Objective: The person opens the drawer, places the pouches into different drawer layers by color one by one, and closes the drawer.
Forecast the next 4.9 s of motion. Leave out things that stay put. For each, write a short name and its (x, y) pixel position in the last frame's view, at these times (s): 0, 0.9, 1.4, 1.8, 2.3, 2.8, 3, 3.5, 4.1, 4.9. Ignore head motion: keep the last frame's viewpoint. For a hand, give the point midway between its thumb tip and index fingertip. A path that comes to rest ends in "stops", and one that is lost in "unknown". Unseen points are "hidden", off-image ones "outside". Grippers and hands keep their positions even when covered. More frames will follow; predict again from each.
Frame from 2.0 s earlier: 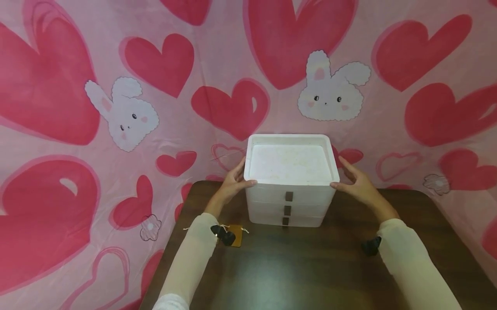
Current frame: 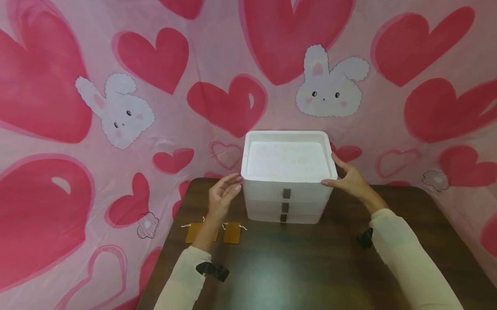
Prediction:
left hand: (238, 182) (265, 227) (270, 227) (277, 228) (284, 224) (290, 221) (290, 221) (292, 223) (293, 219) (294, 229)

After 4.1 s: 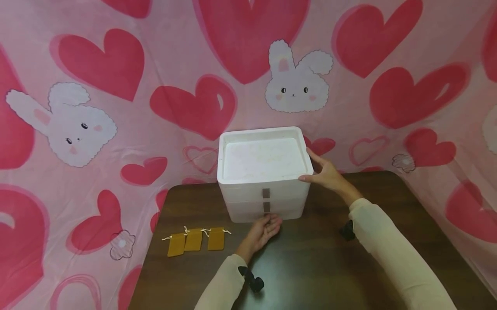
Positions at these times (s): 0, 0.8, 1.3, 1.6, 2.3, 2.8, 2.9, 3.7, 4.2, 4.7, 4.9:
white plastic drawer with brown tab: (266, 215) (267, 221) (268, 228) (269, 231) (269, 236) stops
left hand: (275, 217) (276, 227) (278, 240) (279, 247) (280, 257) (280, 258) (280, 260) (279, 264) (256, 239) (230, 230) (221, 228)

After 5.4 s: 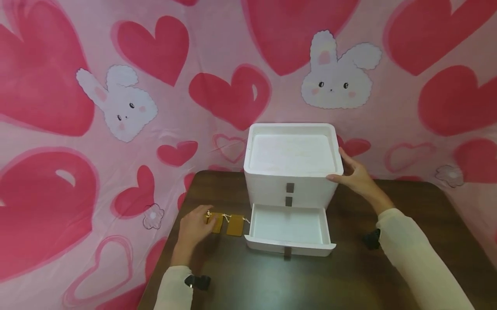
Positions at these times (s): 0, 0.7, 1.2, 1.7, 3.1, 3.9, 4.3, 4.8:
mustard drawstring pouch: (200, 224) (199, 222) (199, 222) (198, 223) (200, 213) (218, 205) (224, 205) (238, 207)
left hand: (213, 214) (198, 219) (200, 225) (198, 225) (202, 215) (221, 209) (229, 208) (243, 209)

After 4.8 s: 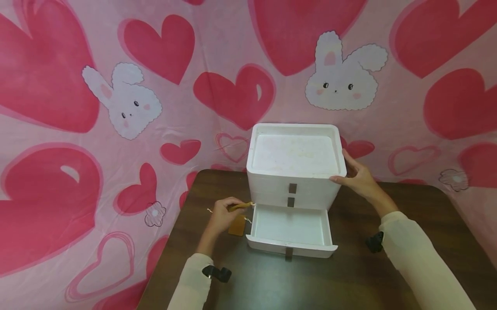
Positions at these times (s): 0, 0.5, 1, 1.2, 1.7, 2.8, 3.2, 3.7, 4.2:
mustard drawstring pouch: (240, 207) (254, 209) (264, 213) (265, 214) (267, 216) (271, 226) stops
left hand: (245, 209) (260, 213) (268, 217) (270, 218) (271, 220) (274, 217) (269, 219) (257, 218) (239, 219)

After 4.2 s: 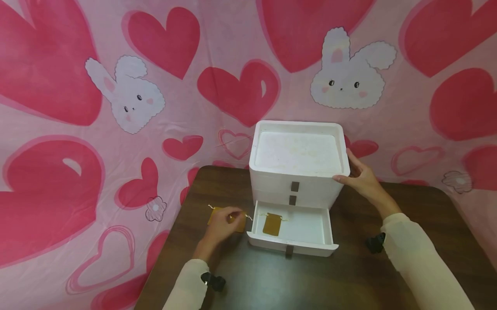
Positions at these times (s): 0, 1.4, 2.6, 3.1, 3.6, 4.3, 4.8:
mustard drawstring pouch: (214, 215) (217, 216) (217, 218) (217, 219) (216, 219) (222, 211) (232, 207)
left hand: (241, 216) (219, 217) (221, 220) (217, 222) (216, 221) (222, 213) (232, 211)

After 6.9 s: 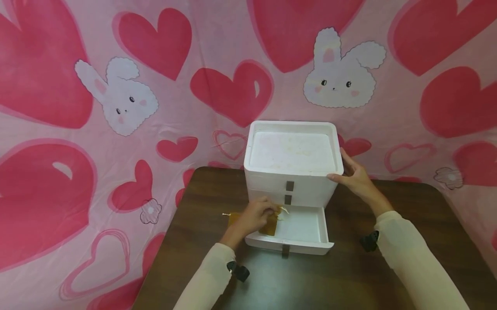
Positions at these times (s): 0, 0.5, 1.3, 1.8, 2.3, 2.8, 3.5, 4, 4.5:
mustard drawstring pouch: (274, 211) (279, 213) (288, 215) (290, 214) (288, 226) stops
left hand: (276, 214) (281, 216) (290, 217) (291, 217) (295, 219) (297, 222) (294, 221) (287, 223) (275, 220)

